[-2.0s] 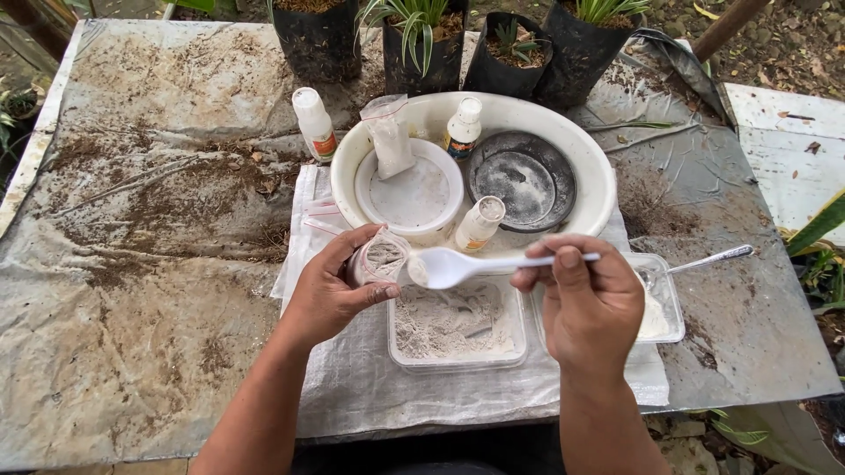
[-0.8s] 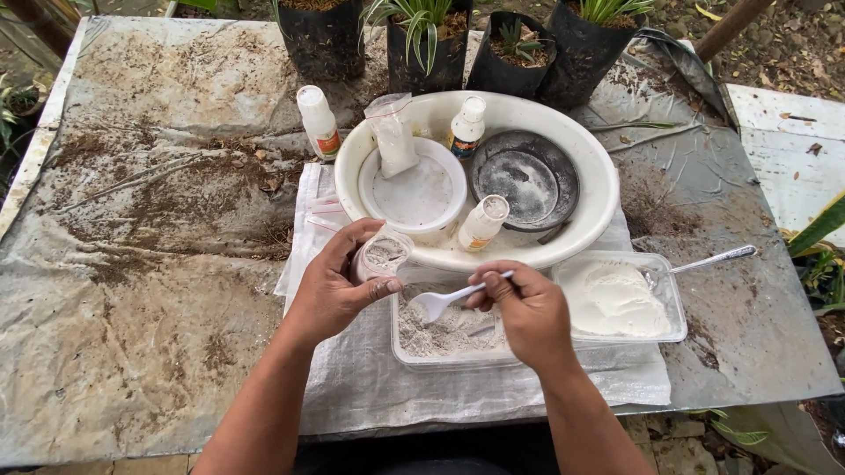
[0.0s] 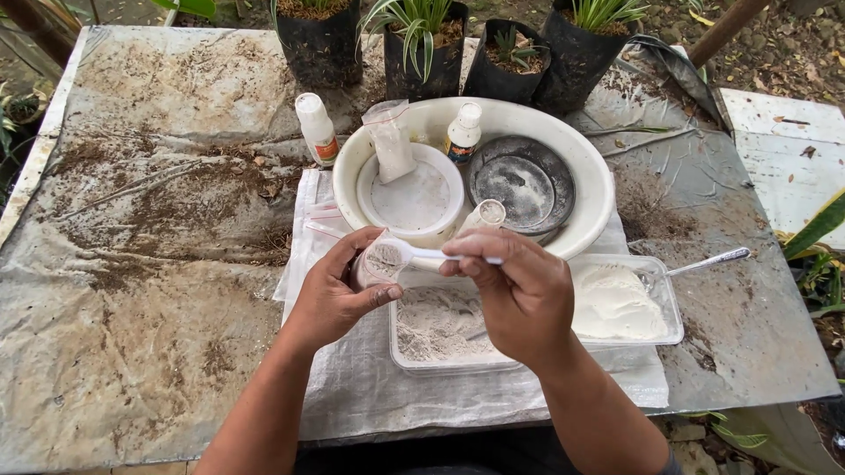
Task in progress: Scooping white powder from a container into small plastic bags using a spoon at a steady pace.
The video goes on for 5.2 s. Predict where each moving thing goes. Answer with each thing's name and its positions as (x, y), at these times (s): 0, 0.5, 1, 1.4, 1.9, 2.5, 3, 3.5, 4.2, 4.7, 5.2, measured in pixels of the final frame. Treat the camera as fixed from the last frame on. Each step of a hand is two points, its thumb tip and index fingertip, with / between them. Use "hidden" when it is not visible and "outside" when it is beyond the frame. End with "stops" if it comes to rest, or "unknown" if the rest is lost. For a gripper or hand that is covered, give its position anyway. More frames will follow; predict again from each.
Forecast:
white plastic spoon: (433, 255) (427, 264) (437, 256) (442, 245) (504, 300) (456, 313) (465, 321) (447, 331) (458, 310) (429, 336) (446, 330)
right hand: (458, 256)/(449, 249) (456, 266)/(444, 263) (483, 257)/(467, 251) (485, 234)/(472, 234) (540, 308)/(526, 301) (481, 341)/(470, 330) (484, 358)/(477, 338) (468, 372)/(456, 354) (479, 340)/(466, 330) (440, 384)/(436, 369) (448, 376)/(442, 362)

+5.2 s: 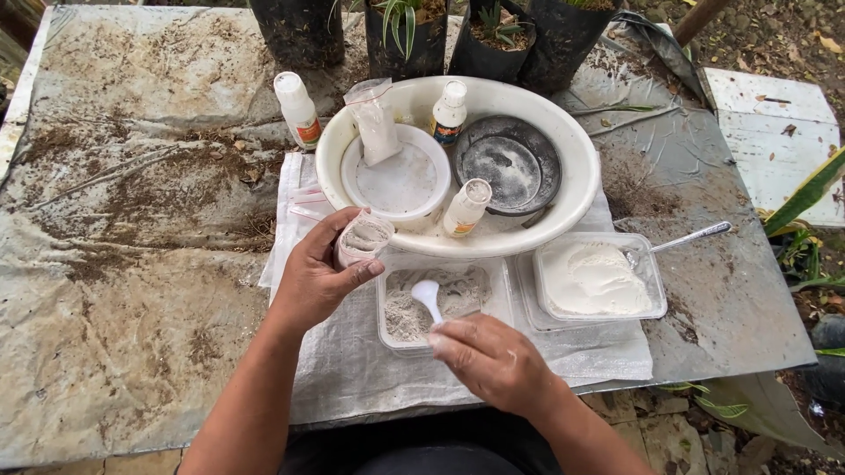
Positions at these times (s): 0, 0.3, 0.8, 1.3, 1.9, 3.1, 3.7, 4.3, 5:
white plastic spoon: (434, 310) (434, 306) (463, 293) (467, 298) (488, 292) (466, 288) (491, 315) (470, 303) (446, 298)
small zip bag of powder: (362, 241) (363, 240) (365, 241) (364, 241) (366, 241) (368, 245) (380, 266) stops
left hand: (380, 266)/(367, 217) (381, 265)/(368, 217) (381, 266)/(370, 216) (382, 268)/(369, 215) (383, 269)/(367, 216) (385, 274)/(370, 218) (387, 295)/(392, 242) stops
right hand: (438, 355)/(431, 341) (435, 344)/(430, 327) (453, 329)/(454, 313) (463, 343)/(461, 328) (459, 325)/(453, 317) (454, 301)/(447, 293) (489, 348)/(489, 334) (469, 341)/(468, 336) (462, 334)/(454, 329)

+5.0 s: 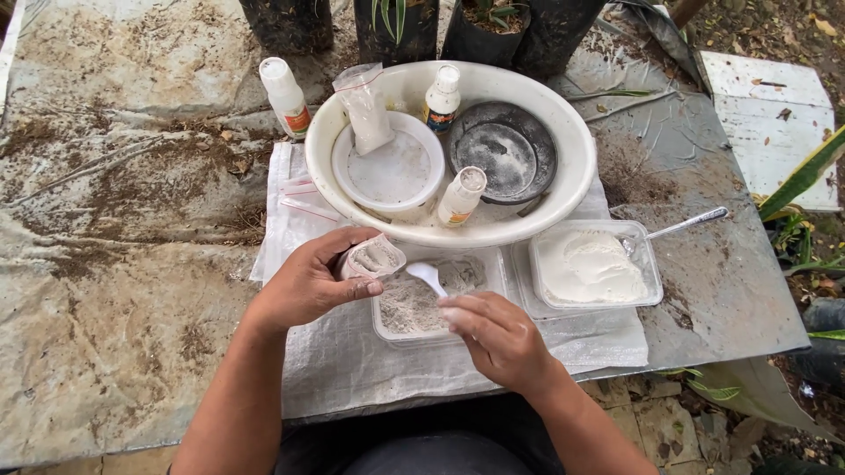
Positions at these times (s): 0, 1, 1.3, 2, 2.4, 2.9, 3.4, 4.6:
white plastic spoon: (438, 289) (471, 288) (465, 292) (454, 291) (452, 283) (496, 258) (392, 226) (481, 246)
small zip bag of powder: (371, 260) (371, 259) (368, 261) (361, 247) (355, 241) (358, 237) (349, 236) (352, 230)
left hand: (381, 288)/(386, 237) (379, 289)/(382, 236) (377, 287)/(382, 235) (373, 282)/(371, 217) (373, 275)/(359, 209) (379, 267)/(356, 209) (379, 260)/(351, 206) (372, 255)/(345, 204)
right hand: (455, 325)/(448, 320) (473, 325)/(473, 311) (467, 328)/(468, 318) (470, 304)/(467, 293) (467, 281)/(462, 276) (564, 240)/(551, 235) (404, 246)/(399, 237) (535, 216)/(526, 211)

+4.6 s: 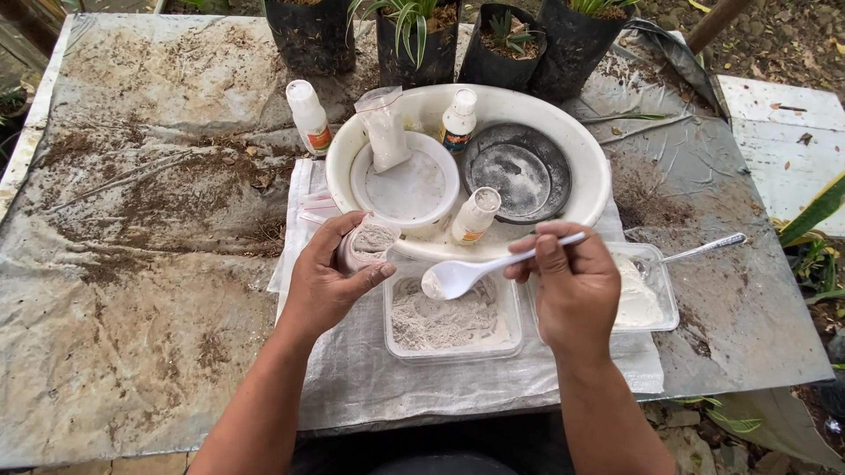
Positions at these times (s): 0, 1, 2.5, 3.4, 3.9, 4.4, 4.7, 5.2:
white plastic spoon: (495, 265) (466, 217) (478, 220) (413, 237) (405, 238) (404, 243) (408, 244) (488, 272)
right hand: (550, 237)/(540, 232) (494, 206)/(503, 178) (507, 167)/(509, 145) (422, 251)/(428, 238) (427, 256)/(430, 245) (425, 265)/(426, 258) (445, 266)/(444, 268) (517, 278)/(516, 265)

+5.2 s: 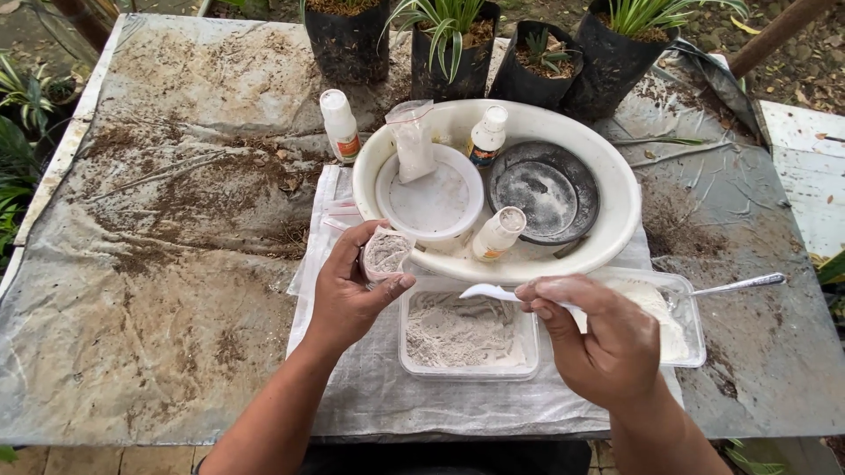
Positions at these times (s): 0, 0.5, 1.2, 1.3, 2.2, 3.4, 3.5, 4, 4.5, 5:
white plastic spoon: (512, 297) (511, 316) (529, 319) stops
small zip bag of powder: (385, 255) (387, 253) (377, 245) (378, 245) (426, 268) (442, 174) (446, 168) (447, 156) (446, 155) (453, 154)
left hand: (409, 278)/(384, 228) (410, 274)/(385, 227) (397, 264)/(363, 215) (399, 262)/(363, 216) (394, 279)/(408, 275) (422, 152)/(420, 159) (428, 143)/(428, 152) (420, 122)/(431, 129) (426, 127)/(435, 118) (423, 165)/(448, 148)
right hand: (541, 304)/(541, 291) (542, 309)/(557, 303) (386, 268)/(383, 258) (392, 260)/(388, 259) (467, 263)/(450, 274) (474, 146)/(483, 154) (474, 142)/(484, 149) (487, 121)/(481, 138) (484, 120)/(481, 138) (470, 150)/(474, 155)

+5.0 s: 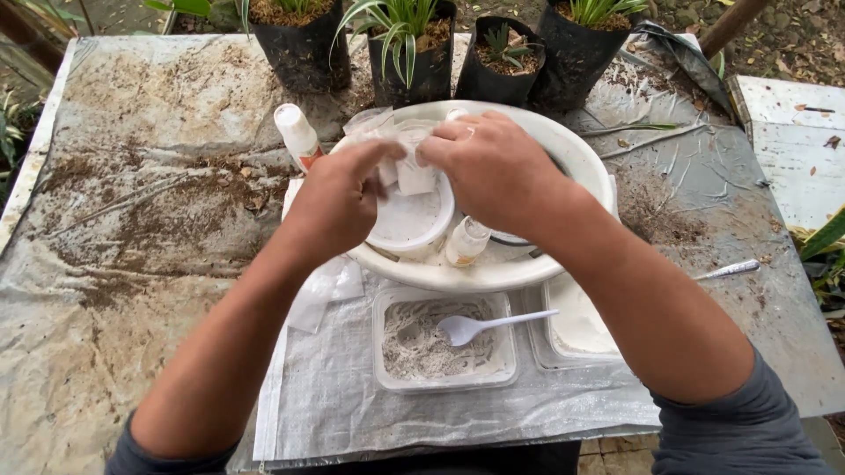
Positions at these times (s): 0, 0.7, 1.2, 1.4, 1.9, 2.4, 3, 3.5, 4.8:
empty clear zip bag: (310, 301) (310, 296) (297, 291) (300, 307) (404, 347) (419, 329) (419, 286) (439, 273) (470, 267)
left hand: (380, 178)/(405, 159) (309, 264)/(281, 252) (283, 268)/(273, 270) (295, 286)/(294, 285) (371, 353)/(364, 349) (401, 307)/(389, 273) (400, 267)/(381, 266) (429, 293)/(416, 271) (454, 236)/(472, 224)
right hand: (427, 159)/(432, 164) (487, 334)/(504, 311) (530, 373)/(534, 358) (522, 375)/(527, 359) (459, 387)/(470, 336) (434, 288)/(444, 283) (473, 272)/(467, 265) (450, 272)/(448, 266) (426, 347)/(437, 303)

